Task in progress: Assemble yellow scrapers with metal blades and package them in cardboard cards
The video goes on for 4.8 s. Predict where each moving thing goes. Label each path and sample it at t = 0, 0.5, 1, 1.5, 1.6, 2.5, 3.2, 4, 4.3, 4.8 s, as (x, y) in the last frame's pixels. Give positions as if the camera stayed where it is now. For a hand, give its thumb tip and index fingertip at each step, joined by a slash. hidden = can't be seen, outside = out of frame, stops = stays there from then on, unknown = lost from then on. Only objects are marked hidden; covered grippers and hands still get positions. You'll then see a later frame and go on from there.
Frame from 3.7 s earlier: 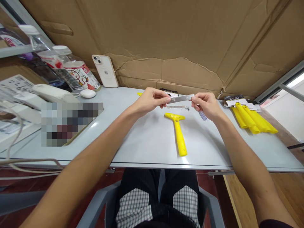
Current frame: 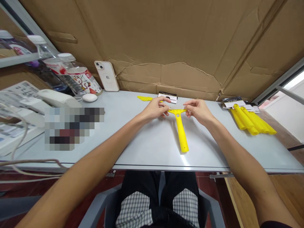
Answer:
yellow plastic clamp plate: (143, 98) (149, 97) (154, 96) (159, 95) (164, 90) (179, 105) (178, 106) stops
left hand: (171, 110)/(171, 104) (149, 103)/(153, 97) (146, 100)/(150, 94) (154, 91)/(153, 88) (156, 91)/(153, 89) (173, 106)/(170, 106) (172, 106)/(168, 101) (172, 104)/(171, 105) (171, 106)/(171, 107) (171, 104)/(172, 105)

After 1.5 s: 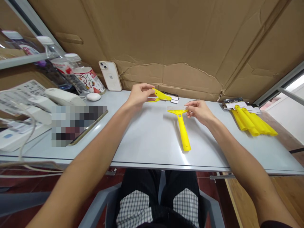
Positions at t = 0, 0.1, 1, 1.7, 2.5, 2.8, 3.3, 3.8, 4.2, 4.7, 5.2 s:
yellow scraper handle: (183, 129) (183, 129) (184, 126) (182, 126) (182, 126) (183, 127) (183, 125) (183, 125) (177, 124) (177, 124) (179, 128)
yellow plastic clamp plate: (162, 95) (166, 91) (181, 105) (180, 106) (179, 106) (179, 107) (179, 106) (179, 106) (176, 106) (176, 106) (179, 109)
left hand: (157, 91)/(155, 89) (158, 91)/(156, 89) (175, 106)/(172, 106) (174, 106)/(170, 101) (174, 104)/(173, 105) (173, 106)/(173, 107) (173, 104)/(174, 105) (174, 105)/(174, 107) (170, 105)/(170, 105) (170, 105)/(170, 106) (174, 108)/(172, 109)
right hand: (184, 109)/(185, 107) (184, 109)/(185, 107) (186, 107)/(189, 105) (185, 106)/(187, 104) (185, 106)/(187, 103) (184, 106)/(187, 103) (184, 106)/(188, 103) (185, 106)/(187, 102) (195, 106)/(191, 106) (196, 111)/(190, 111) unknown

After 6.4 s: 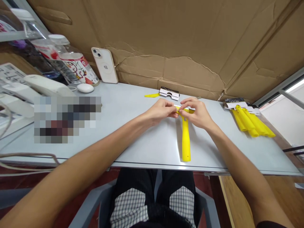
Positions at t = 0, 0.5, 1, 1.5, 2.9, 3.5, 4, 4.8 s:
yellow scraper handle: (186, 134) (186, 134) (186, 134) (187, 134) (185, 128) (170, 121) (165, 120) (161, 119)
metal scraper blade: (181, 106) (181, 107) (182, 106) (182, 106) (184, 103) hidden hidden (181, 92)
yellow plastic clamp plate: (184, 111) (183, 111) (183, 111) (183, 110) (183, 107) (181, 102) (178, 101) (179, 96)
small metal screw: hidden hidden hidden hidden (178, 106) hidden hidden (175, 94)
left hand: (178, 111)/(177, 114) (178, 111)/(178, 114) (180, 111)/(177, 114) (181, 111)/(178, 114) (176, 105)/(177, 107) (181, 113)/(177, 98) (176, 110)/(176, 105) (178, 109)/(172, 107)
right hand: (181, 111)/(179, 112) (181, 108)/(182, 107) (178, 110)/(182, 105) (177, 111)/(182, 106) (187, 107)/(188, 105) (183, 103)/(187, 103) (180, 103)/(185, 104) (195, 110)/(191, 110)

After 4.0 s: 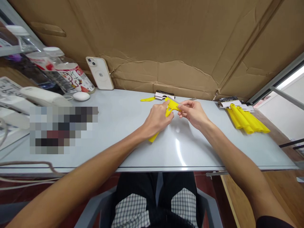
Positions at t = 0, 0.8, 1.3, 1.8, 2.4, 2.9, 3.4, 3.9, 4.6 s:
metal scraper blade: hidden (174, 95) (178, 100) (177, 99) (174, 97) (175, 98) (175, 99) (176, 99) (169, 93)
yellow plastic clamp plate: (173, 104) (173, 99) (176, 105) (175, 104) (174, 102) (174, 103) (174, 104) (174, 104) (169, 98)
small metal screw: hidden hidden hidden (188, 104) (184, 105) (180, 108) hidden hidden (176, 102)
left hand: (171, 112)/(172, 107) (172, 111)/(166, 110) (172, 116)/(168, 116) (171, 116)/(167, 114) (171, 114)/(167, 113) (173, 116)/(169, 115) (173, 117)/(169, 115) (173, 117)/(170, 115) (167, 109)/(164, 111)
right hand: (174, 105)/(180, 106) (191, 111)/(187, 111) (188, 112)/(186, 115) (190, 105)/(186, 105) (183, 104)/(184, 104) (179, 111)/(180, 110) (179, 112)/(182, 110) (177, 113)/(183, 104) (194, 112)/(194, 108)

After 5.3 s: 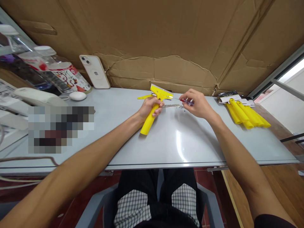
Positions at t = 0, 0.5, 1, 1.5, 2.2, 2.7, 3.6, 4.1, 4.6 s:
yellow scraper handle: (152, 114) (153, 114) (154, 117) (155, 117) (157, 121) stops
yellow plastic clamp plate: (161, 93) (162, 93) (163, 97) (163, 98) (167, 102) (165, 100) stops
small metal screw: (168, 96) (168, 97) (169, 100) (170, 101) hidden hidden (170, 104) stops
left hand: (162, 103)/(159, 103) (162, 104)/(159, 103) (164, 107)/(161, 105) (165, 108)/(162, 106) (170, 113)/(167, 111) (168, 111)/(166, 111) stops
right hand: (184, 104)/(179, 102) (185, 103)/(180, 102) (185, 104)/(180, 103) (185, 104)/(180, 103) (189, 108)/(181, 109) (182, 101)/(182, 104) (183, 99)/(184, 100) stops

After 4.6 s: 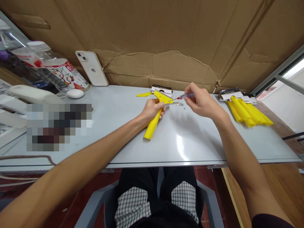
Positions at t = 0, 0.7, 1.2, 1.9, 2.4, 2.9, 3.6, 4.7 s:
right hand: (184, 98)/(183, 95) (183, 98)/(184, 98) (185, 101)/(184, 97) (183, 99)/(184, 96) (183, 101)/(183, 96) (183, 99)/(185, 97) (184, 101)/(184, 96) (183, 99)/(187, 101)

